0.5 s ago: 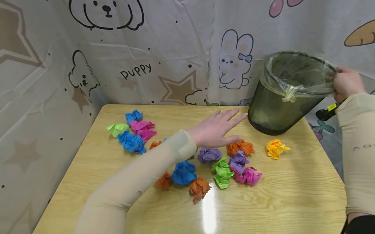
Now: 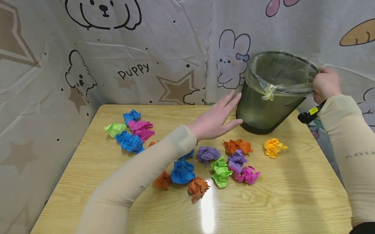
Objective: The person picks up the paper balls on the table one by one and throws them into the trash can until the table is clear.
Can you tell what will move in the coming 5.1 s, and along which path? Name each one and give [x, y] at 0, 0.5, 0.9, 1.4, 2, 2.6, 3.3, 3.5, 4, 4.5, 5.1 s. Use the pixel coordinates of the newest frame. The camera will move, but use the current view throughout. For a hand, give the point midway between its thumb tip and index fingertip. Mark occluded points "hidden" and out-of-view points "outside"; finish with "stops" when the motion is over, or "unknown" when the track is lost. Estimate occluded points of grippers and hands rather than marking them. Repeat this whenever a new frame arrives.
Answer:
dark mesh trash can with plastic liner: [274, 92] [254, 96] [239, 94] [234, 96] [227, 101] [210, 100] [202, 97] [199, 96] [197, 97] [198, 97] [202, 96]
left hand: [236, 107] [241, 89] [225, 92] [211, 92] [195, 88] [177, 63] [167, 68] [164, 60] [163, 67] [164, 65] [168, 64]
right hand: [303, 76] [278, 76] [269, 72] [266, 68] [252, 67] [237, 70] [229, 67] [226, 67] stops

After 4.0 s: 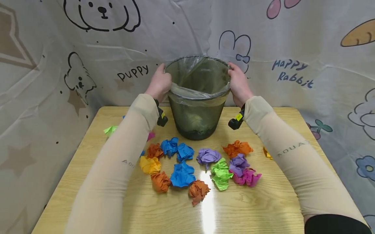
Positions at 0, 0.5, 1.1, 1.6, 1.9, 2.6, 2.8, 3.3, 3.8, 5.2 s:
yellow crumpled paper ball: [267, 153] [267, 153] [267, 153] [267, 153] [267, 153] [266, 151] [264, 150] [263, 135] [266, 97] [205, 75]
left hand: [162, 69] [163, 67] [168, 65] stops
right hand: [224, 68] [224, 68] [226, 69] [243, 106] [254, 137] [256, 151] [255, 151] [254, 135] [254, 97] [196, 75]

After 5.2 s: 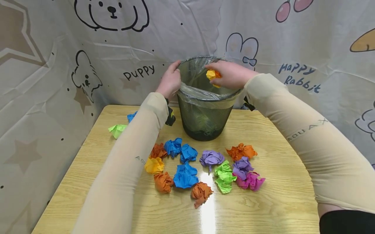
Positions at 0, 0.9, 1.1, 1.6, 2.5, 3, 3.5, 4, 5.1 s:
yellow crumpled paper ball: [213, 77] [206, 119] stops
orange crumpled paper ball: [242, 152] [242, 152] [242, 152] [242, 152] [242, 152] [242, 152] [238, 153] [241, 151] [250, 143]
right hand: [203, 76] [202, 74] [203, 74] [210, 72] [240, 113] [238, 146] [234, 153] [236, 152] [243, 143]

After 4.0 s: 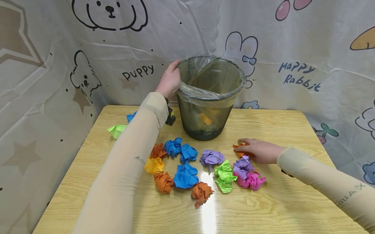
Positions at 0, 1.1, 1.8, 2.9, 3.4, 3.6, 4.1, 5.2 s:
orange crumpled paper ball: [241, 150] [250, 142] [268, 94] [225, 67] [214, 75] [214, 75] [213, 109] [213, 109]
right hand: [236, 152] [243, 143] [258, 96] [218, 70] [210, 79] [209, 78] [204, 72] [217, 81]

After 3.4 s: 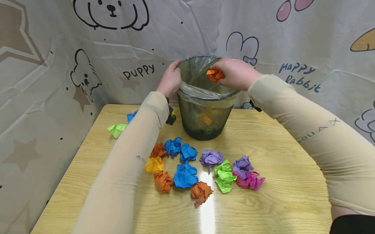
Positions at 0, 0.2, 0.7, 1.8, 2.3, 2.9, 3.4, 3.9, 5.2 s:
orange crumpled paper ball: [215, 75] [214, 75] [214, 109] stops
purple crumpled paper ball: [243, 167] [243, 167] [243, 167] [243, 167] [243, 167] [243, 167] [243, 167] [242, 168] [242, 158]
right hand: [210, 78] [209, 78] [205, 72] [218, 81] [232, 97] [229, 138] [233, 157] [234, 163] [235, 153]

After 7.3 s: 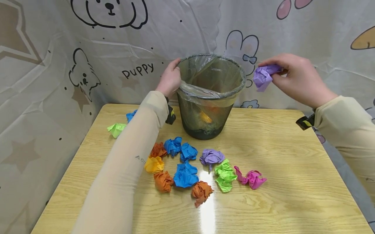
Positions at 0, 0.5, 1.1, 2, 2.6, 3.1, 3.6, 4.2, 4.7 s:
purple crumpled paper ball: [264, 77] [246, 65] [222, 64] [214, 76] [205, 125] stops
right hand: [260, 72] [242, 60] [219, 60] [208, 71] [202, 66] [210, 65] unknown

